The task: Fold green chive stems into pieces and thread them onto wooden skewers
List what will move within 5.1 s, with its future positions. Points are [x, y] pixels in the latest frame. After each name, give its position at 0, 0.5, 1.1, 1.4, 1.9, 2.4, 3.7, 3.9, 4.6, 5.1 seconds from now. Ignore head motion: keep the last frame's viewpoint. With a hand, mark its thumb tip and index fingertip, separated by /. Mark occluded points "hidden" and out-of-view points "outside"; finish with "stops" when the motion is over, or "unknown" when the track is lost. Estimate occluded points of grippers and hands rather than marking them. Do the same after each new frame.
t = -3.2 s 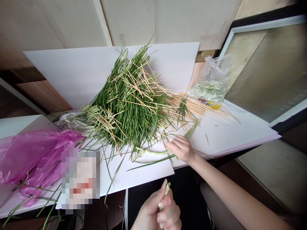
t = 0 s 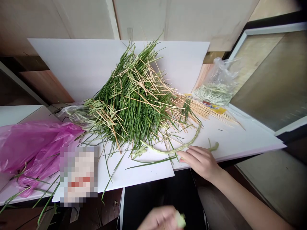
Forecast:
long pale green stem: [204, 152] [193, 156] [183, 161] [175, 163] [182, 165] [213, 157] [170, 170] [166, 171] [179, 185] [189, 197]
left hand: [178, 213]/[180, 223] [145, 151]/[143, 149] [158, 167]/[159, 168] [154, 167]/[154, 166] [163, 174]/[159, 187] [147, 173]/[145, 190] [157, 172]/[158, 173] [159, 176]/[157, 172] [167, 190]/[159, 205] [173, 205]/outside
right hand: [181, 155]/[178, 156] [168, 167]/[157, 151] [163, 172]/[160, 168] [164, 168]/[167, 172] [161, 176]/[169, 182] [191, 159]/[190, 163] [167, 174]/[168, 174] [167, 175]/[169, 178] [168, 187]/[173, 195] [186, 211]/[177, 206]

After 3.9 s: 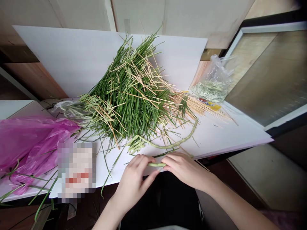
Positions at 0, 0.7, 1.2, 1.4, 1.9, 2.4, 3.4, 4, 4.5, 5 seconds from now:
long pale green stem: [164, 164] [176, 177] [186, 187] [188, 188] [185, 167] [170, 178] [169, 184] [177, 221] [212, 173] [178, 191]
left hand: [158, 169]/[156, 165] [166, 181]/[157, 196] [171, 194]/[166, 218] [174, 194]/[167, 221] [133, 136]/[130, 138] [174, 183]/[169, 180] [169, 186]/[168, 195] unknown
right hand: [165, 168]/[167, 171] [166, 179]/[171, 186] [184, 200]/[175, 196] [190, 199]/[179, 194] [183, 170]/[171, 163] [169, 181]/[158, 152] [168, 182]/[175, 197] [177, 211]/[185, 221] [210, 171]/[204, 177] [180, 190]/[171, 181]

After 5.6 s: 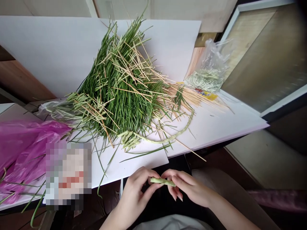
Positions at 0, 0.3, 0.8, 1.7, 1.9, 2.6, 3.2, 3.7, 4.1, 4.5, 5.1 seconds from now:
long pale green stem: [163, 181] [161, 186] [166, 190] [192, 178] [181, 165] hidden hidden hidden hidden hidden hidden
long curved pale green stem: [173, 137] [173, 137] [173, 137] [173, 137] [173, 137] [168, 139] [171, 138] [166, 146] [169, 148] [167, 151] [174, 151]
left hand: [160, 183]/[160, 181] [164, 189]/[162, 185] [166, 185]/[164, 205] [136, 178]/[127, 200] [121, 147]/[121, 155] [99, 141]/[104, 139] [99, 143]/[104, 140] [129, 152]/[126, 141] [129, 154]/[125, 142] [141, 163]/[144, 162] [147, 160]/[147, 174]
right hand: [169, 175]/[161, 184] [163, 183]/[169, 197] [164, 190]/[172, 206] [189, 177]/[188, 182] [182, 166]/[180, 168] [128, 130]/[124, 124] [161, 140]/[158, 143] [155, 146]/[162, 152] [155, 150]/[163, 156] [150, 157]/[159, 164] [153, 158]/[160, 167]

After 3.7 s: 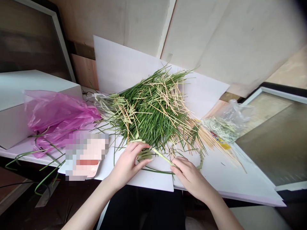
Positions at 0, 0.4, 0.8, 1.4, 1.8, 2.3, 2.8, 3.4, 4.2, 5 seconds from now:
long curved pale green stem: [182, 169] [183, 173] [183, 175] [190, 177] [198, 179] [206, 172] [188, 174] [187, 173] [188, 172] [196, 180]
left hand: [150, 158]/[151, 148] [152, 161]/[152, 148] [161, 174]/[160, 174] [168, 173]/[161, 187] [174, 189]/[161, 197] [159, 172]/[154, 186] [158, 162]/[156, 168] [168, 183]/[165, 182] [162, 175]/[161, 175] [174, 190]/[164, 207]
right hand: [172, 165]/[178, 173] [172, 168]/[178, 177] [166, 173]/[172, 184] [168, 175]/[170, 187] [170, 193]/[171, 189] [190, 173]/[184, 170] [159, 186]/[158, 167] [163, 184]/[157, 162] [165, 177]/[165, 182] [176, 197]/[171, 195]

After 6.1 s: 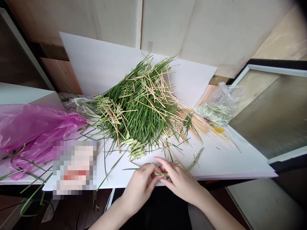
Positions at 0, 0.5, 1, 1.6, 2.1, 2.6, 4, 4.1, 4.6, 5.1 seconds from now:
long curved pale green stem: [185, 170] [184, 173] [187, 178] [222, 168] [202, 175] [187, 179] [203, 173] [217, 169] [202, 175] [174, 179]
left hand: [160, 174]/[160, 176] [162, 186]/[156, 185] [162, 181]/[152, 198] [144, 173]/[135, 191] [149, 152]/[149, 149] [164, 178]/[166, 178] [153, 170]/[144, 184] [146, 166]/[138, 180] [151, 157]/[149, 152] [162, 178]/[161, 183]
right hand: [161, 177]/[154, 161] [163, 180]/[167, 189] [164, 185]/[167, 194] [193, 171]/[189, 169] [175, 177]/[167, 169] [168, 183]/[165, 183] [180, 174]/[180, 180] [187, 168]/[185, 171] [177, 179]/[170, 161] [171, 183]/[170, 186]

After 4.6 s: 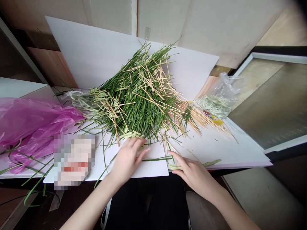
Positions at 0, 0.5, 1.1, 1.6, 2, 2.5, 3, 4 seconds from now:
long curved pale green stem: [199, 165] [172, 170] [171, 181] [184, 180] [214, 167] [205, 170] [171, 174] [168, 182]
left hand: [149, 150]/[147, 144] [160, 169]/[159, 173] [170, 186]/[167, 193] [170, 174]/[162, 192] [156, 174]/[141, 195] [145, 143]/[144, 137] [172, 175]/[170, 177] [169, 181]/[164, 193]
right hand: [175, 170]/[168, 153] [169, 173]/[168, 176] [169, 181]/[175, 196] [171, 178]/[175, 191] [187, 172]/[187, 178] [179, 170]/[172, 156] [169, 177]/[161, 152] [172, 180]/[174, 193]

